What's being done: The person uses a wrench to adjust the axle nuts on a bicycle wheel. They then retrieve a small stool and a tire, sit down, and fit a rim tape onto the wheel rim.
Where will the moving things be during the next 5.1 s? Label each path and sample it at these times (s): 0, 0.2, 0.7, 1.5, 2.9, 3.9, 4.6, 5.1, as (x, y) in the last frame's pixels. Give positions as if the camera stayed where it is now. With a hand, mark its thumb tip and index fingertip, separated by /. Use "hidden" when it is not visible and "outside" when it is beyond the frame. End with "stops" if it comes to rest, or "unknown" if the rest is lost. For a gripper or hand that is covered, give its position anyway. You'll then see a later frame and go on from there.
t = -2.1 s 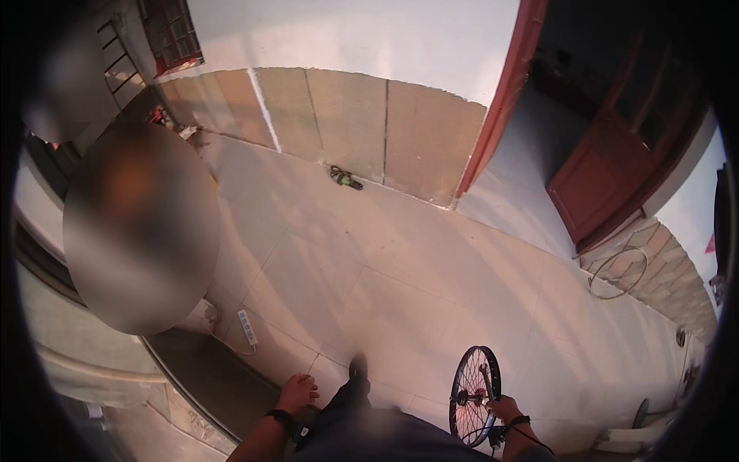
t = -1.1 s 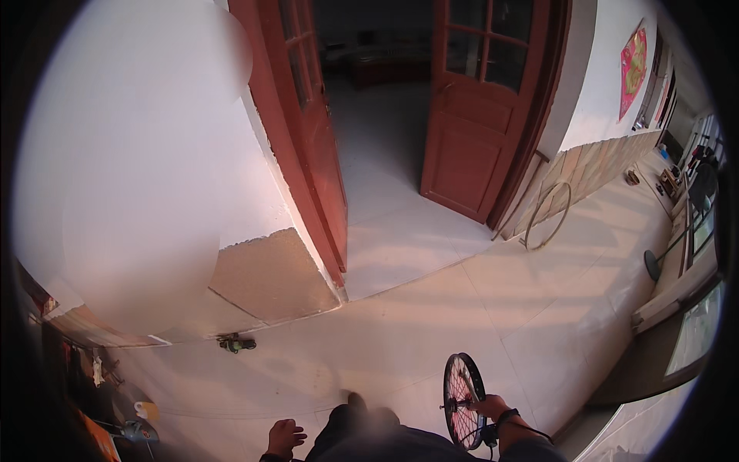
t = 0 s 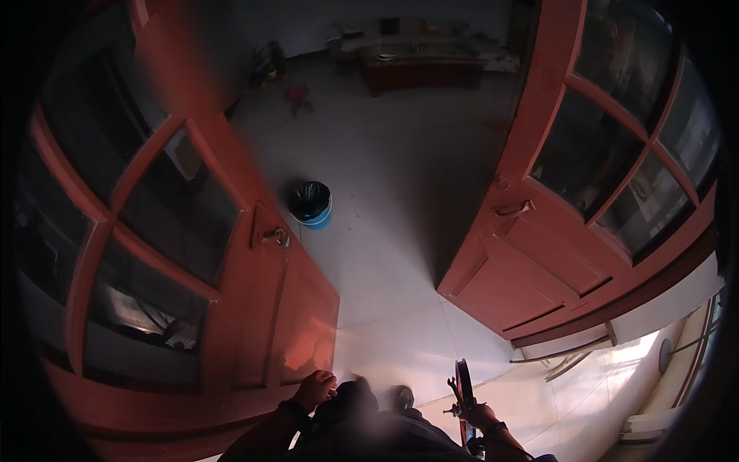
black bicycle wheel with red spokes: (464, 402) (455, 346) (407, 205) (409, 155) (347, 89) (336, 115) (316, 125) (318, 124)
open-end steel wrench: (456, 393) (443, 344) (430, 257) (408, 156) (351, 86) (338, 108) (317, 126) (316, 126)
small folding stool with red woven seat: (298, 98) (298, 98) (298, 98) (298, 98) (298, 98) (304, 97) (368, 88) (388, 91)
left hand: (334, 378)/(334, 379) (347, 339)/(346, 343) (374, 189)/(372, 191) (298, 151)/(299, 154) (285, 86)/(283, 90) (297, 100)/(297, 103) (357, 85)/(358, 86) (383, 85)/(384, 87)
right hand: (455, 416)/(464, 414) (449, 367)/(457, 364) (414, 213)/(420, 213) (409, 153)/(420, 160) (349, 85)/(353, 87) (329, 104)/(331, 106) (312, 121)/(309, 125) (314, 118)/(310, 122)

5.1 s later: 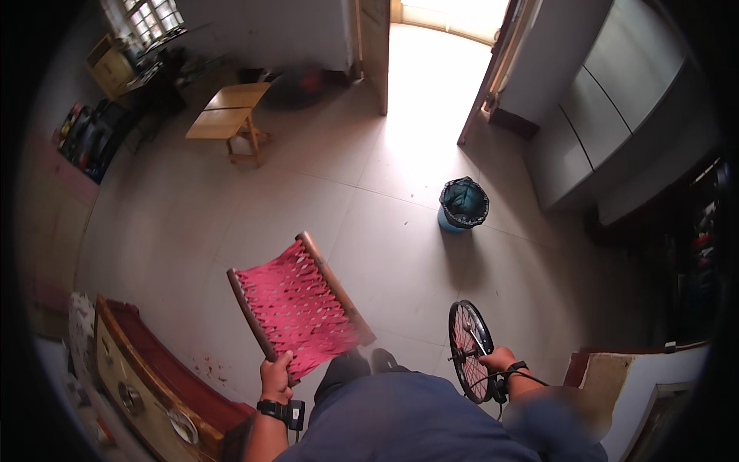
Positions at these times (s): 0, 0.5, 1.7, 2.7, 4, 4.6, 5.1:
black bicycle wheel with red spokes: (471, 351) (469, 311) hidden hidden outside outside outside
open-end steel wrench: (477, 342) (478, 313) hidden hidden outside outside outside
small folding stool with red woven seat: (298, 307) (382, 166) (447, 52) (431, 23) (412, 21) (421, 24) (419, 21)
metal-framed screen door: hidden hidden (460, 30) (460, 30) (474, 15) (468, 13) (476, 19)
metal-framed screen door: hidden hidden (410, 7) (410, 7) (410, 7) outside outside
left hand: (289, 353)/(289, 353) (351, 197)/(352, 198) (433, 60)/(431, 62) (422, 28)/(421, 29) (408, 21)/(406, 21) (421, 23)/(417, 24) (430, 23)/(427, 26)
right hand: (479, 361)/(485, 361) (475, 327)/(479, 330) (478, 158)/(482, 161) (466, 71)/(469, 75) outside outside outside

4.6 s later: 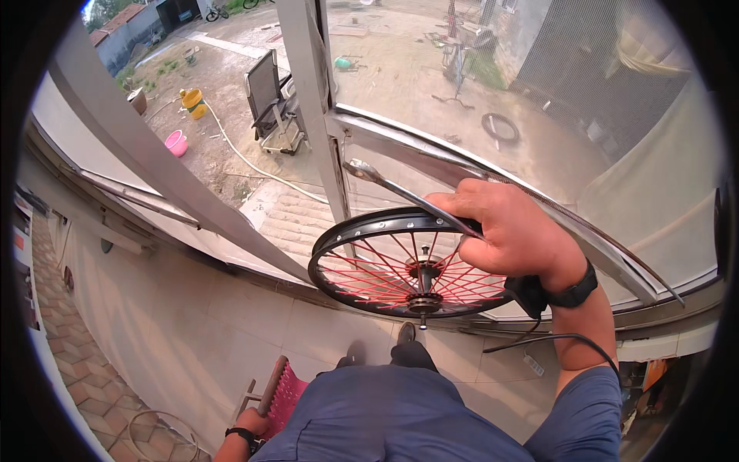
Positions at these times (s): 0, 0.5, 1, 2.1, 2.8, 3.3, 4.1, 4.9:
black bicycle wheel with red spokes: (420, 266) (447, 94) (501, 114) (452, 130) (440, 91) (439, 71) (410, 70) (412, 74)
open-end steel wrench: (413, 199) (463, 50) (519, 73) (469, 118) (454, 88) (442, 70) (417, 68) (419, 70)
small folding stool with red woven seat: (277, 395) (269, 382) hidden (330, 148) (357, 97) (368, 76) (407, 105) (412, 107)
metal-framed screen door: (497, 162) (515, 174) (575, 209) hidden hidden hidden hidden hidden
metal-framed screen door: (133, 191) (149, 218) (204, 200) hidden hidden hidden hidden hidden
left hand: (270, 420)/(260, 417) (306, 396)/(298, 401) (324, 292)/(315, 302) (347, 142)/(340, 150) (364, 95)/(358, 100) (377, 80)/(371, 84) (386, 99)/(384, 104) (400, 106)/(398, 110)
right hand: (471, 240)/(436, 205) (495, 80)/(479, 55) (526, 92)/(522, 82) (463, 124)/(464, 122) (452, 90)/(453, 89) (443, 71)/(442, 71) (420, 68)/(419, 68) (420, 72)/(419, 72)

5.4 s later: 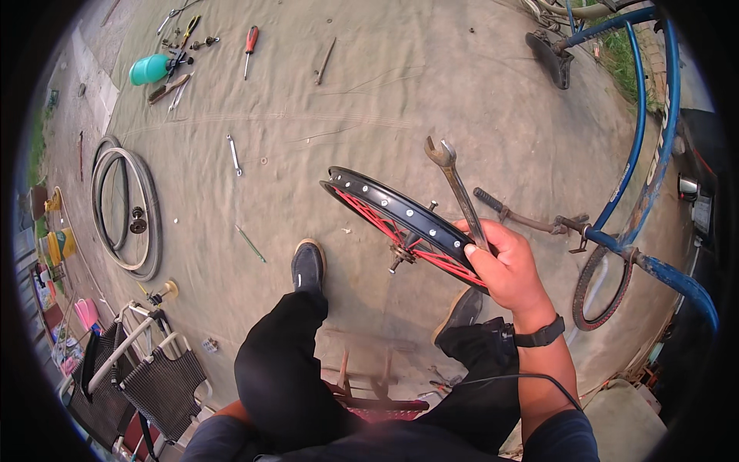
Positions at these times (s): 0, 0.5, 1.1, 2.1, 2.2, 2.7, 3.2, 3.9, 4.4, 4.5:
black bicycle wheel with red spokes: (406, 233) (421, 262) (456, 312) (443, 246) (442, 245) (440, 245) (451, 255) stops
open-end steel wrench: (460, 194) (465, 241) (521, 334) hidden hidden (581, 304) (531, 322) (494, 376) (497, 368) (497, 368)
small folding stool with red woven seat: (375, 398) (378, 370) stops
black and red bicycle tire: (603, 285) (603, 285) (603, 285) (599, 279) (598, 277) (589, 277) (539, 293) (524, 295) stops
white corrugated hose: (596, 289) (596, 289) (596, 289) (596, 289) (596, 289) (584, 292) (556, 314) stops
left hand: (331, 351)/(330, 348) (232, 259)/(229, 243) (395, 281)/(402, 258) (419, 244)/(411, 245) (420, 245)/(413, 246) (411, 251)/(408, 253) (424, 260)/(416, 264) stops
right hand: (471, 248)/(457, 228) (451, 265)/(440, 244) (508, 324)/(503, 312) (580, 312)/(581, 306) (580, 309)/(581, 304) (575, 311)/(573, 307) (525, 329)/(525, 319) (490, 375)/(487, 374) (484, 322)/(500, 315) (481, 319)/(496, 312)

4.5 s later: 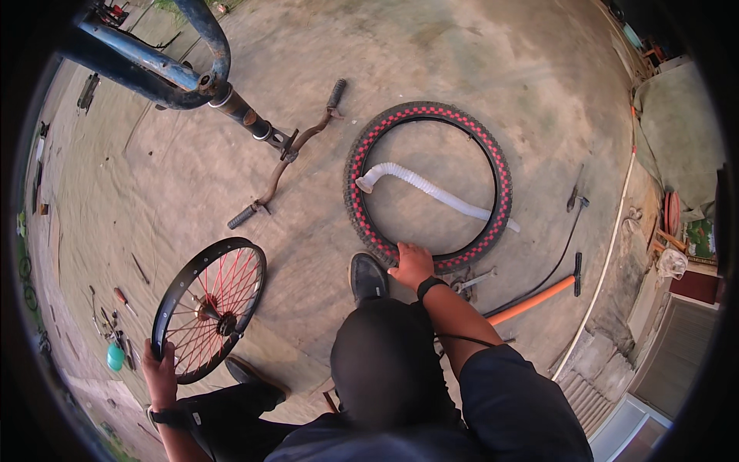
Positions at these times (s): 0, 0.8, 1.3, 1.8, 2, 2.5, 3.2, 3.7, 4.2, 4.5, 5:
black bicycle wheel with red spokes: (210, 310) (200, 325) (170, 331) (149, 309) (149, 300) (82, 356) hidden hidden hidden hidden hidden
black and red bicycle tire: (428, 188) (472, 164) (476, 186) (456, 207) (449, 207) stops
left hand: (168, 342)/(165, 348) (180, 347)/(171, 342) (153, 345)/(150, 344) (155, 335)/(152, 336) (164, 338)/(162, 337) (94, 392)/(96, 392) unknown
right hand: (392, 269)/(401, 245) (479, 231)/(489, 206) (456, 260)/(469, 242) (423, 274)/(440, 252) (419, 264)/(434, 228) (117, 343)/(132, 289) unknown

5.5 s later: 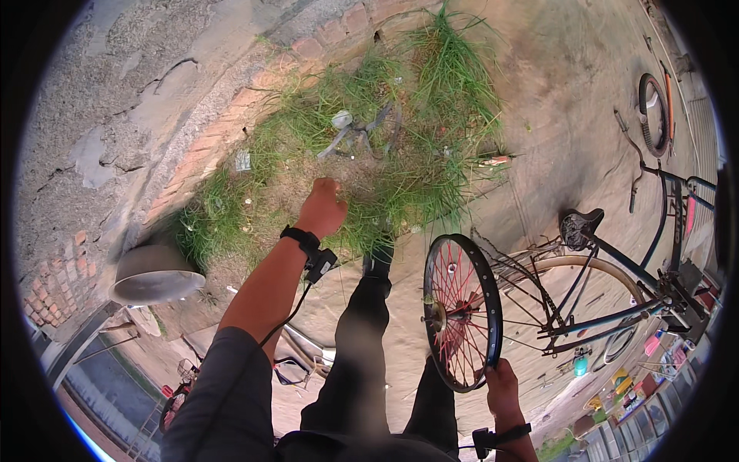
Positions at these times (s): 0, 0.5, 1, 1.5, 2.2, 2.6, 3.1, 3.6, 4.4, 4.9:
black bicycle wheel with red spokes: (462, 313) (454, 304) (452, 301) (449, 307) outside (562, 447) (623, 407) (697, 328) (717, 233) (708, 247)
gray rubber rim tape: (369, 129) (369, 129) (377, 122) (375, 226) outside (493, 446) (590, 411) (670, 327) (693, 267) (685, 277)
left hand: (342, 202)/(336, 187) (339, 158)/(332, 145) (337, 164)/(335, 157) (309, 296)/(312, 285) outside (455, 452)/(454, 446) (580, 407)/(579, 402) (665, 328)/(663, 323) (686, 282)/(684, 279) (685, 295)/(683, 294)
right hand: (487, 369)/(485, 365) (466, 358)/(465, 357) (467, 351)/(466, 346) (458, 332)/(458, 326) outside (557, 458)/(558, 454) (622, 414)/(621, 411) (693, 341)/(692, 338) unknown

